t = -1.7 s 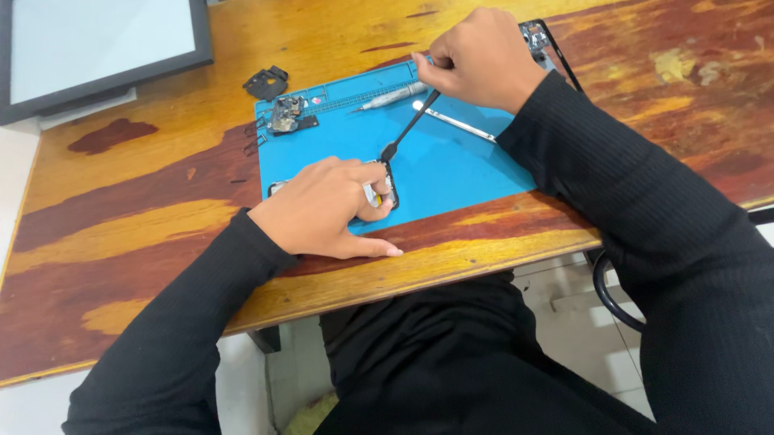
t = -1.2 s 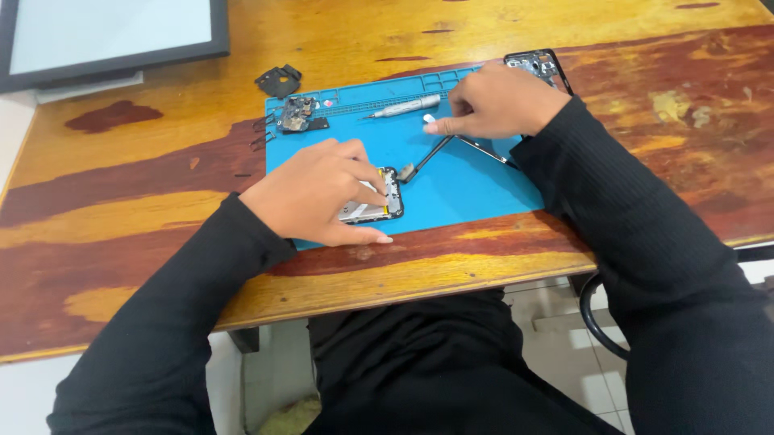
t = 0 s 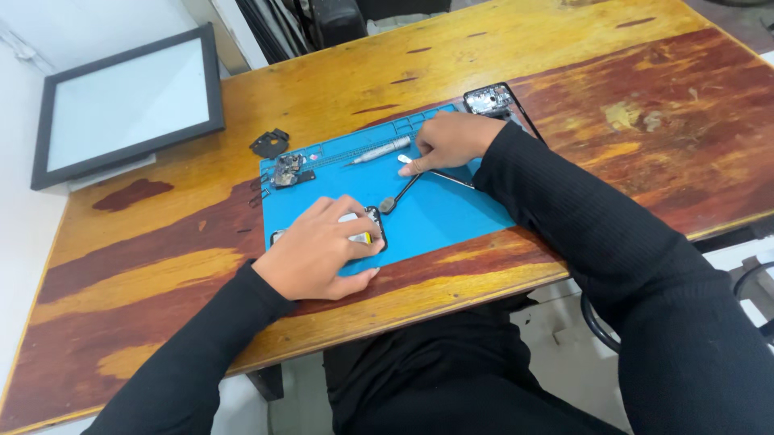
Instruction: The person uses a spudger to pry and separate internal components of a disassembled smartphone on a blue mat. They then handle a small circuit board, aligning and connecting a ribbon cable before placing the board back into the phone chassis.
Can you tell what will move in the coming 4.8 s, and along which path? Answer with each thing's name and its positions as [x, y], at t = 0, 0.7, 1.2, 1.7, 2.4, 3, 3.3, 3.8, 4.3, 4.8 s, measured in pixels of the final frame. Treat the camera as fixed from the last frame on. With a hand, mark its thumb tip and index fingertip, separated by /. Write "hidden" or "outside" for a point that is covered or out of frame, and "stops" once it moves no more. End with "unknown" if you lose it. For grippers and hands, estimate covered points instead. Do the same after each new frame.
left hand: [372, 276]/[374, 252] [360, 262]/[354, 247] [364, 275]/[364, 242] [365, 282]/[368, 238] [370, 285]/[368, 247] [370, 282]/[369, 249] [374, 276]/[365, 249] [372, 272]/[376, 242] [275, 169]/[261, 165] [295, 188]/[271, 128]
right hand: [405, 179]/[443, 161] [407, 169]/[445, 157] [410, 156]/[454, 152] stops

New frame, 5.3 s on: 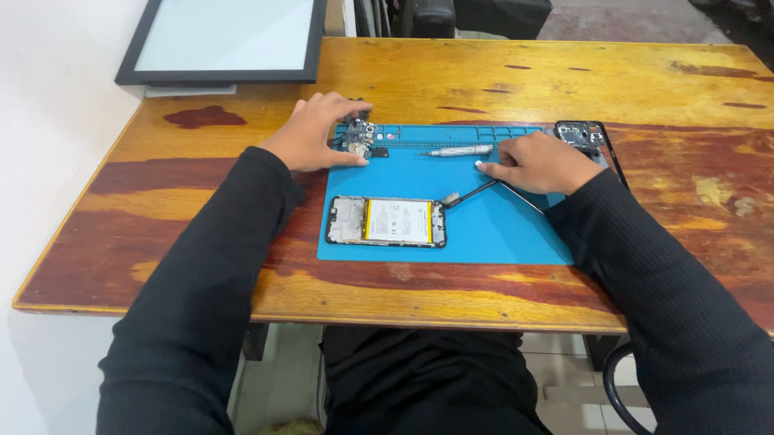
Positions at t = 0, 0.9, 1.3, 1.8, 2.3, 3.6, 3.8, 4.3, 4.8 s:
black long-handled brush: [475, 191] [475, 199] [499, 180] stops
small circuit board: [359, 137] [344, 98] [333, 118] [328, 171] [334, 180] stops
left hand: [365, 165]/[370, 108] [368, 103]/[341, 73] [336, 110]/[329, 77] [333, 155]/[338, 145] [345, 167]/[348, 165] [347, 170]/[354, 163] stops
right hand: [483, 169]/[512, 176] [456, 166]/[474, 155] [360, 210]/[362, 185] [364, 186]/[365, 181] [363, 174]/[360, 172] [360, 173]/[365, 178] stops

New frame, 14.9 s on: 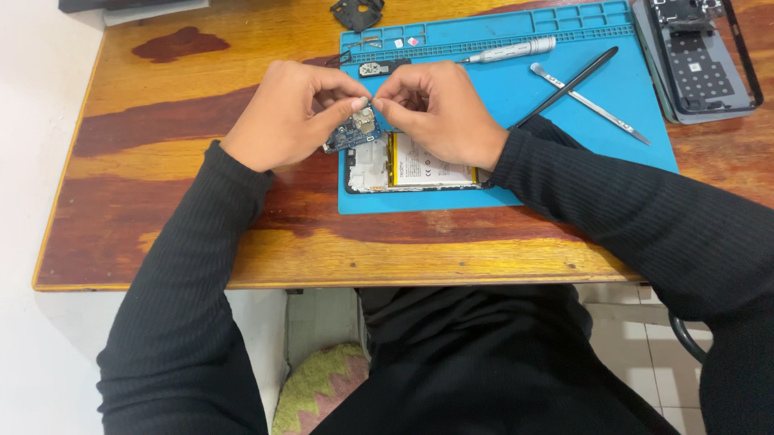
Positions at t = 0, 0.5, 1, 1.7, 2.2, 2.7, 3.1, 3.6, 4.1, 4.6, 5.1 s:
left hand: [361, 105]/[364, 96] [361, 104]/[364, 97] [360, 102]/[364, 95] [359, 103]/[363, 96] [361, 104]/[364, 95] [360, 104]/[364, 97] [361, 105]/[365, 98] [362, 105]/[364, 100] [366, 100]/[369, 97] [356, 91]/[359, 86] [353, 84]/[356, 80]
right hand: [378, 106]/[374, 108] [378, 105]/[376, 108] [378, 105]/[376, 108] [378, 105]/[374, 108] [376, 106]/[374, 109] [377, 106]/[376, 109] [378, 106]/[377, 109] [377, 106]/[373, 106] [382, 102]/[374, 103] [382, 96]/[377, 95] [381, 96]/[375, 92]

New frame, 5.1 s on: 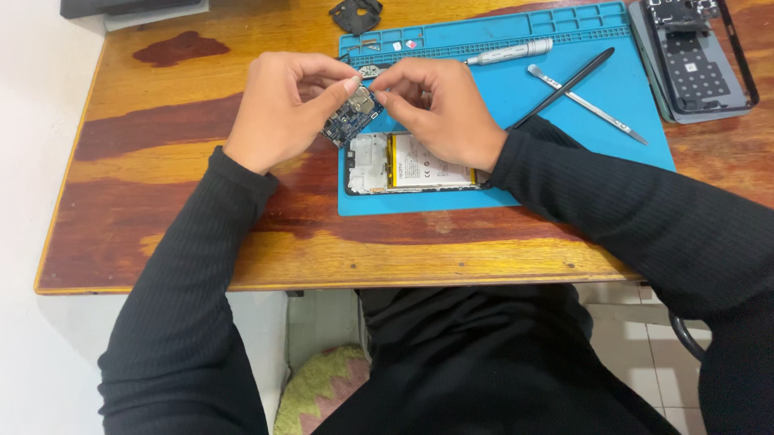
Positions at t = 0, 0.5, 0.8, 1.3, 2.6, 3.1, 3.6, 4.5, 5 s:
left hand: [351, 85]/[354, 81] [352, 85]/[357, 80] [358, 84]/[360, 80] [364, 88]/[365, 79] [365, 77]/[362, 74] [363, 85]/[359, 80] [362, 81]/[356, 77] [366, 88]/[346, 68] [367, 91]/[353, 67]

